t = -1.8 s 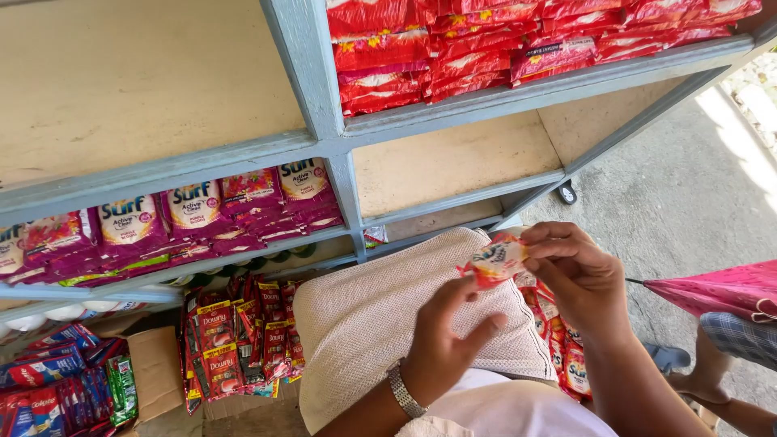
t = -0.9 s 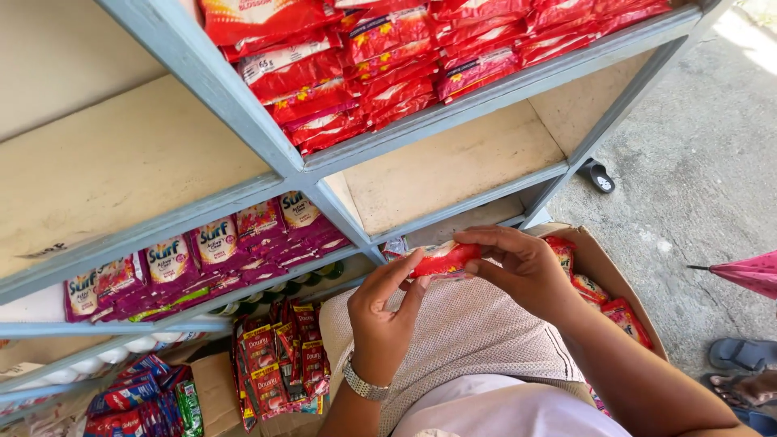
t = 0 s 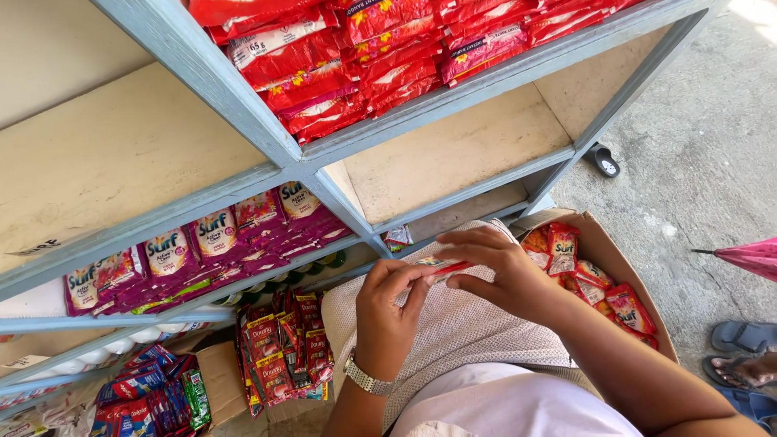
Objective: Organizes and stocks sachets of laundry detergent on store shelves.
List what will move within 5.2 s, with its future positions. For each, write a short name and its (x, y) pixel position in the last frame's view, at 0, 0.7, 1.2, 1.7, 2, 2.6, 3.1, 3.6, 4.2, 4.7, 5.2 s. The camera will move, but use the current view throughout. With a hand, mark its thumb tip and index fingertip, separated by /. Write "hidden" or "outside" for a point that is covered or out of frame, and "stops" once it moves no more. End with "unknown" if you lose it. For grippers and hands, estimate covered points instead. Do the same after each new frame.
red Surf detergent twin sachet: (439, 267) (454, 278) (438, 281) (444, 280) (448, 281) (437, 302) (520, 205) outside outside outside outside
left hand: (430, 277)/(429, 267) (453, 312)/(458, 308) (401, 267)/(447, 269) (434, 278)/(432, 263) (453, 294)/(442, 266) (415, 276)/(441, 279) (507, 179)/(495, 148) outside outside outside outside
right hand: (451, 284)/(441, 249) (464, 219)/(455, 211) (456, 315)/(447, 306) (460, 310)/(461, 250) (453, 315)/(445, 280) (451, 306)/(449, 299) (548, 223)/(530, 208) outside outside outside outside

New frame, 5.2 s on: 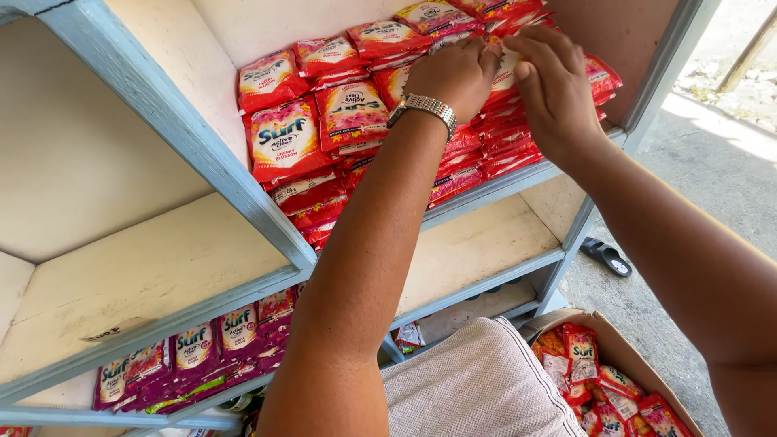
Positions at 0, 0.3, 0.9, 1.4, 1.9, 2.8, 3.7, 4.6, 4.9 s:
red Surf detergent twin sachet: hidden hidden hidden hidden hidden (535, 363) (548, 318) (423, 330) (446, 347)
left hand: (492, 48)/(480, 52) (508, 37)/(503, 12) (446, 352)/(450, 330) (431, 360)/(434, 347) (527, 335)/(538, 322) (525, 328)/(536, 318) (514, 326)/(531, 307) (408, 314)/(420, 312) (428, 360)/(412, 327)
right hand: (520, 66)/(511, 43) (523, 127)/(531, 102) (565, 293)/(567, 275) (573, 309)/(574, 295) (537, 368)/(538, 360) (532, 379)/(534, 363) (563, 317)/(562, 309) (451, 370)/(439, 354) (461, 352)/(453, 339)

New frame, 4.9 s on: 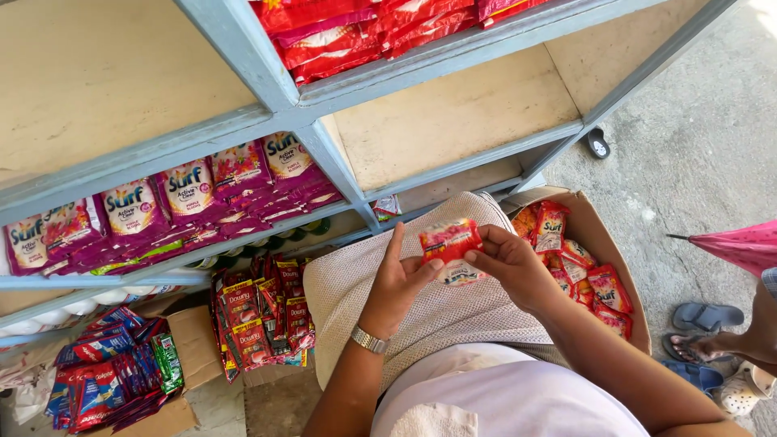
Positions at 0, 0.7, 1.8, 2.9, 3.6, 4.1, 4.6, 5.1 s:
red Surf detergent twin sachet: (453, 249) (457, 251) (441, 253) (446, 253) (434, 257) (447, 254) (518, 208) outside
left hand: (434, 262)/(413, 223) (443, 258)/(440, 223) (415, 250)/(421, 247) (438, 270)/(432, 251) (428, 272)/(422, 253) (438, 270)/(433, 247) (477, 183)/(477, 179) outside
right hand: (469, 256)/(461, 240) (478, 252)/(475, 232) (453, 263)/(447, 256) (460, 258)/(453, 252) (468, 272)/(459, 252) (479, 255)/(460, 251) (550, 232)/(532, 215) outside

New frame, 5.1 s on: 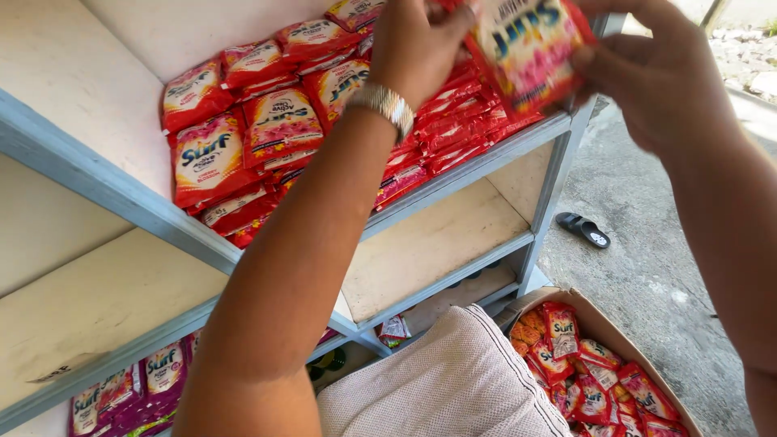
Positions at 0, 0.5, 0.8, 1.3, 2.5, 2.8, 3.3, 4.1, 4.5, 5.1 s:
red Surf detergent twin sachet: (529, 39) (501, 45) (502, 39) (507, 48) (480, 39) hidden hidden hidden hidden hidden
left hand: (475, 6)/(462, 2) outside (505, 43)/(480, 47) (507, 43)/outside (327, 197)/(270, 129) (374, 317)/(356, 265) (331, 419)/(314, 398) (513, 350)/(521, 331) (504, 345)/(512, 332) (504, 345)/(511, 334)
right hand: (583, 52)/(583, 18) (519, 45)/(516, 20) (541, 54)/(530, 31) (536, 57)/(525, 27) (429, 140)/(404, 78) (464, 209)/(447, 178) (558, 329)/(557, 308) (565, 381)/(568, 371) (562, 379)/(570, 366) (559, 372)/(567, 367)

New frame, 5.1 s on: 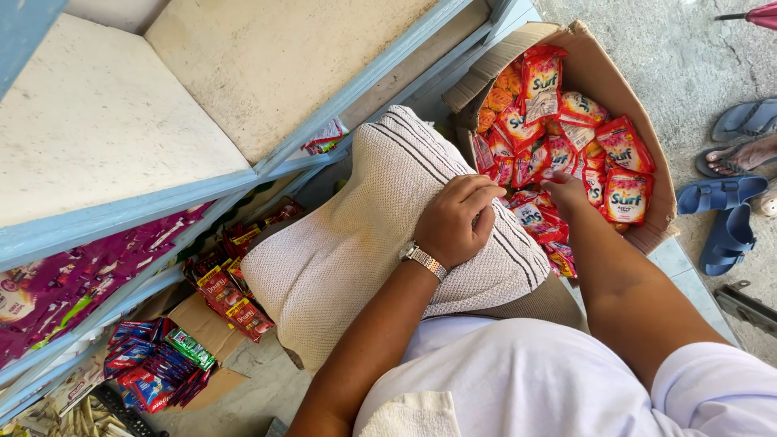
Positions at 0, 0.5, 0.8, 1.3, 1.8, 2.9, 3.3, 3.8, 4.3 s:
red Surf detergent twin sachet: (559, 159) (550, 178) (553, 170) (380, 318) (219, 423) outside outside (265, 420) outside
left hand: (490, 204)/(502, 189) (486, 206)/(494, 196) (486, 210)/(495, 201) (389, 262)/(374, 239) (262, 348)/(258, 330) (270, 347)/(258, 331) (249, 367)/(250, 346) (290, 273)/(363, 257) (271, 302)/(288, 259)
right hand: (541, 182)/(551, 173) (559, 177)/(560, 171) (586, 157)/(586, 147) (523, 245)/(487, 206) (358, 331)/(323, 283) (310, 336)/(303, 320) (294, 345)/(281, 324) outside outside

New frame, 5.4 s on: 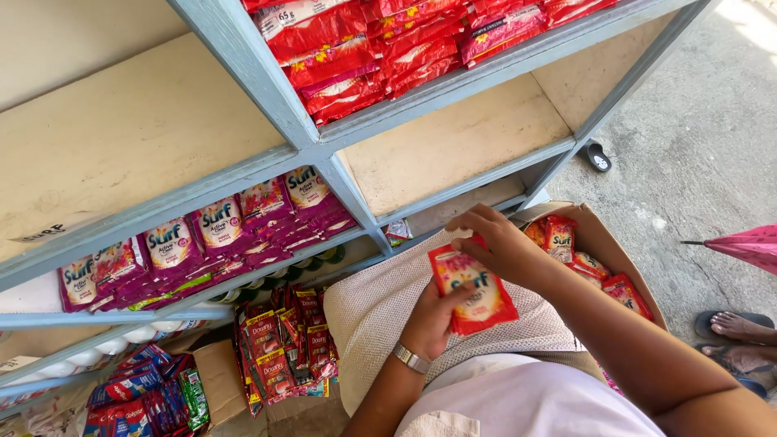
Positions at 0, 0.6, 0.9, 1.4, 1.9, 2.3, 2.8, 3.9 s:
red Surf detergent twin sachet: (472, 286) (440, 297) (442, 295) (443, 277) (443, 254) (469, 95) outside outside
left hand: (469, 287)/(469, 271) (438, 290)/(440, 280) (441, 290)/(440, 278) (433, 278)/(431, 265) (439, 274)/(425, 242) (461, 158)/(445, 87) outside outside
right hand: (458, 245)/(450, 227) (456, 292)/(454, 260) (459, 296)/(455, 261) (463, 285)/(458, 276) (474, 270)/(461, 239) (521, 150)/(493, 98) outside outside

